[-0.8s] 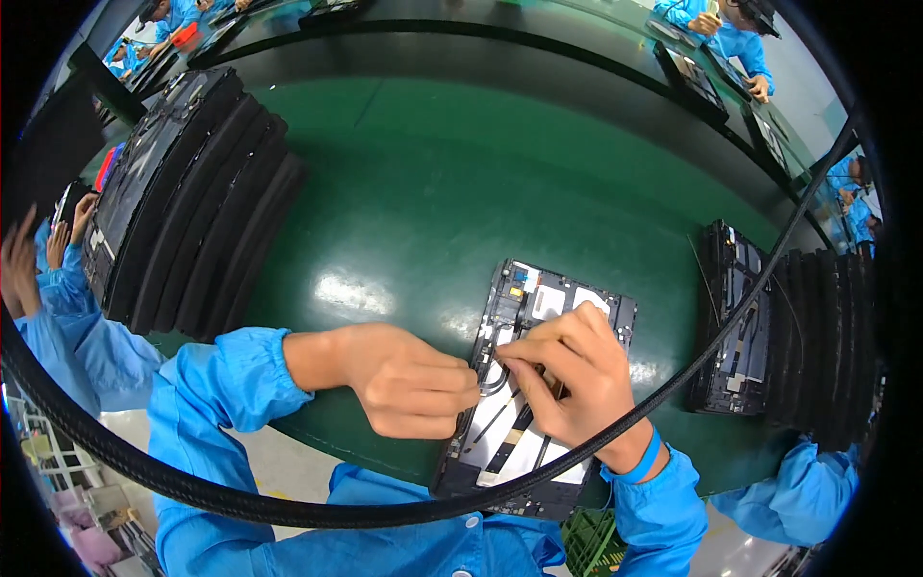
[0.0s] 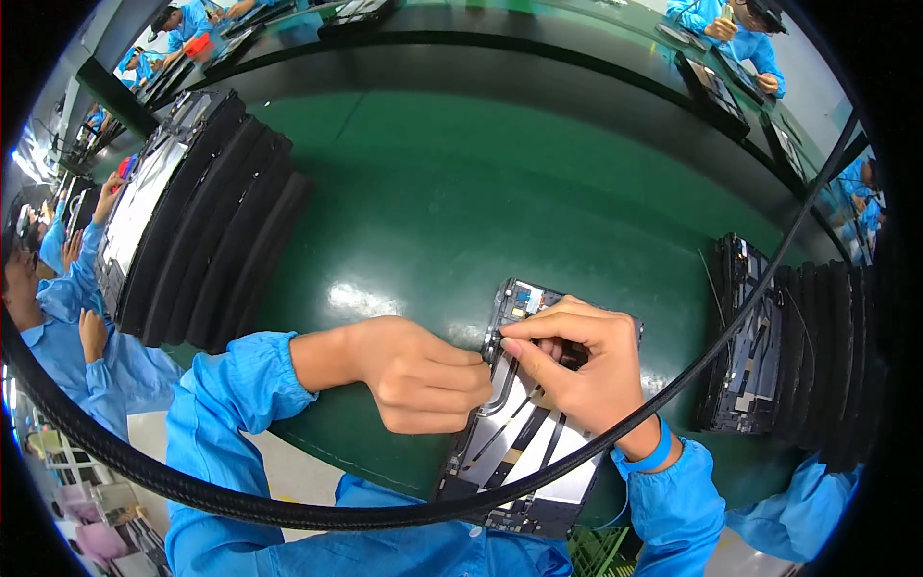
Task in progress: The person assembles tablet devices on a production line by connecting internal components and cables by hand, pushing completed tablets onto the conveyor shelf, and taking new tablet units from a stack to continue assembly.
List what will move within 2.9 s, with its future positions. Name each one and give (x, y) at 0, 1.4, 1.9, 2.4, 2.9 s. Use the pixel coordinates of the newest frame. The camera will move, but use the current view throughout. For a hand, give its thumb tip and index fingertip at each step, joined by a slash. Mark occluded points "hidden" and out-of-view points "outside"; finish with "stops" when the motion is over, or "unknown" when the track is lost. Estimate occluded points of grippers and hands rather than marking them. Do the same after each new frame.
thin black cable with connector: (492, 353) (503, 328) (500, 324) (507, 318) (501, 330)
left hand: (461, 402)/(448, 390) (443, 365)/(452, 351) (443, 363)/(458, 346) (449, 360)/(464, 346) (441, 517)/(506, 530)
right hand: (512, 348)/(507, 327) (517, 329)/(513, 306) (517, 329)/(512, 306) (519, 322)/(518, 290) (671, 400)/(710, 351)

